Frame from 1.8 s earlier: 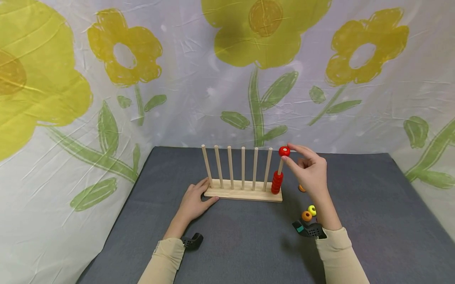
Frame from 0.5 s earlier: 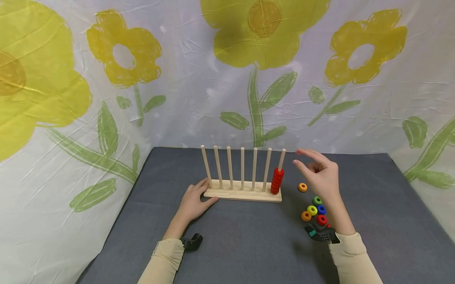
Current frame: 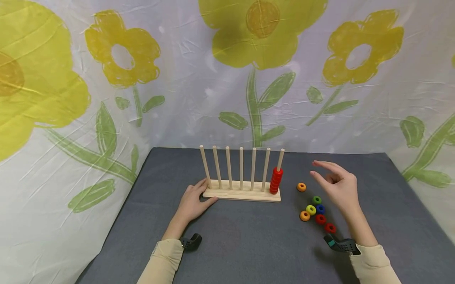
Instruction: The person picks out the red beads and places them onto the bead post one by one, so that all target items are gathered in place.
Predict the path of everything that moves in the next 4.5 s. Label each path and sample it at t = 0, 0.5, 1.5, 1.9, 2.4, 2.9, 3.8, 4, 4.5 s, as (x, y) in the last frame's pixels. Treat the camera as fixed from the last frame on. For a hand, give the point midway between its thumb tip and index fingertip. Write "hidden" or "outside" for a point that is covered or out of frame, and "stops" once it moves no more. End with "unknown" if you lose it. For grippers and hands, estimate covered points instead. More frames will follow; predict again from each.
red wooden bead: (331, 228) (331, 228) (331, 228) (331, 228) (331, 227) (331, 227) (328, 212) (326, 210) (318, 199)
right hand: (305, 168) (314, 179) (317, 214) (317, 221) (323, 225) (323, 226) (320, 211) (319, 210) (311, 200)

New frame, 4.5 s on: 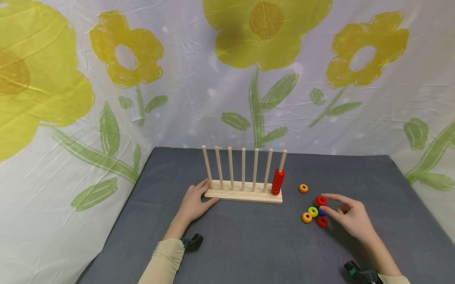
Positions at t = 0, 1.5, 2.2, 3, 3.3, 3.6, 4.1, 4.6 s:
red wooden bead: (321, 201) (302, 176) (293, 169) (293, 156) (290, 150) (289, 148) (285, 149) (285, 153)
right hand: (313, 201) (295, 177) (287, 170) (286, 158) (284, 152) (283, 150) (279, 151) (278, 154)

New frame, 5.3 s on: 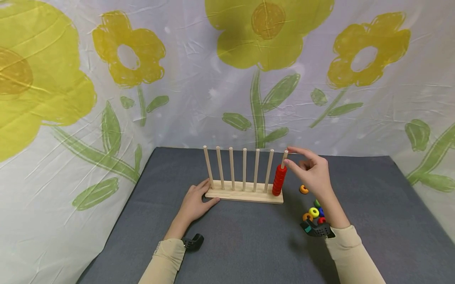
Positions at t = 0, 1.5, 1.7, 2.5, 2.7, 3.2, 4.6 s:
right hand: (280, 155) (308, 179) (313, 185) (319, 214) (318, 218) stops

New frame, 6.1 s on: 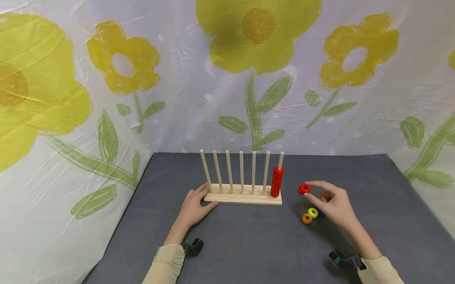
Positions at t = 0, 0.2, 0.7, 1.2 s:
red wooden bead: (304, 189) (302, 182) (297, 164) hidden
right hand: (298, 190) (297, 184) (291, 166) unknown

